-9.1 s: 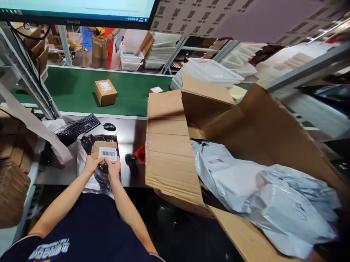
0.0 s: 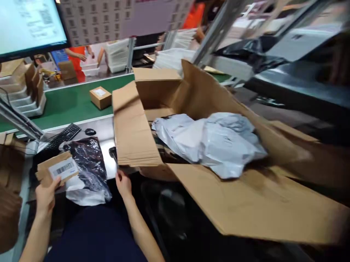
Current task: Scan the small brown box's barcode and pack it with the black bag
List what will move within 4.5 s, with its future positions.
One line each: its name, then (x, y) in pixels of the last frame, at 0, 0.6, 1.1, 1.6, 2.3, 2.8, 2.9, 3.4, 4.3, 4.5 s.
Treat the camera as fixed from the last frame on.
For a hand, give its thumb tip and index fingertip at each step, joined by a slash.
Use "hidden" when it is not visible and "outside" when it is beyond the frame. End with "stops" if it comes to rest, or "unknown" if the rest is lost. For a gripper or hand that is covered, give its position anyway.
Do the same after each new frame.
small brown box with barcode label: (57, 169) (60, 153) (69, 153) (68, 156) (58, 169) (58, 174) (56, 175) (52, 180) stops
black handheld barcode scanner: (113, 153) (106, 151) (98, 156) (85, 162) (78, 156) (79, 159) (79, 159) (73, 161) stops
left hand: (61, 176)/(54, 174) (61, 158)/(60, 157) (69, 158)/(68, 160) (70, 160)/(69, 161) (61, 160)/(64, 157) (59, 165)/(57, 165) (57, 166)/(59, 167) (58, 169)/(61, 167) stops
right hand: (118, 175)/(118, 171) (102, 156)/(107, 155) unknown

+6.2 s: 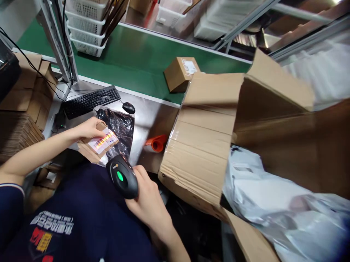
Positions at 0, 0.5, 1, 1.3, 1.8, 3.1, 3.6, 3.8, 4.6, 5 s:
small brown box with barcode label: (98, 143) (101, 144) (102, 145) (102, 146) (113, 163) (111, 167) (110, 165) (109, 164) stops
black handheld barcode scanner: (122, 177) (122, 182) (122, 182) (128, 173) (150, 156) (149, 162) (149, 161) (148, 161) (146, 158) (144, 157)
left hand: (106, 138)/(106, 134) (108, 139)/(106, 135) (108, 140)/(106, 137) (109, 141)/(109, 138) (124, 160)/(119, 150) (117, 161)/(110, 153) (117, 160)/(111, 151) (116, 158)/(110, 150) (115, 156)/(109, 148) (115, 156)/(109, 147)
right hand: (130, 189)/(126, 182) (128, 194)/(124, 189) (127, 193)/(123, 189) (121, 179)/(125, 173) (126, 156)/(135, 149) (123, 161)/(125, 154) (123, 159)/(125, 152) (122, 159)/(125, 150) (121, 156)/(127, 148) (120, 156)/(120, 152)

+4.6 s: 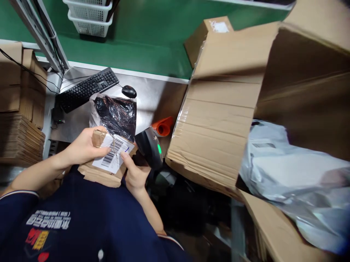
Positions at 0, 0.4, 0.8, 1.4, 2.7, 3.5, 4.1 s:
black handheld barcode scanner: (149, 148) (147, 147) (147, 144) (144, 142) (140, 142) stops
left hand: (113, 151)/(106, 142) (113, 151)/(106, 142) (116, 147)/(113, 136) (116, 147)/(110, 140) (111, 147)/(109, 139) (110, 148)/(110, 142) (112, 151)/(106, 145)
right hand: (121, 149)/(127, 139) (119, 149)/(120, 144) (119, 148)/(124, 139) (118, 149)/(124, 140) (115, 149)/(118, 142) (113, 148)/(116, 137) (114, 149)/(118, 141)

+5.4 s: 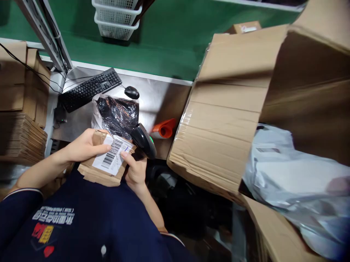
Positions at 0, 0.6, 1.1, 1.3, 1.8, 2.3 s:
small brown box with barcode label: (107, 158) (108, 157) (109, 157) (108, 157) (104, 147) (103, 137)
black handheld barcode scanner: (144, 141) (144, 140) (143, 141) (142, 141) (149, 146) (136, 175)
left hand: (116, 153)/(111, 144) (120, 150)/(110, 144) (123, 146)/(112, 143) (124, 145)/(111, 143) (116, 133)/(106, 135) (112, 124)/(104, 129)
right hand: (119, 149)/(126, 136) (119, 149)/(128, 136) (119, 148)/(128, 136) (119, 148)/(128, 136) (131, 153)/(134, 147) (150, 187)/(141, 177)

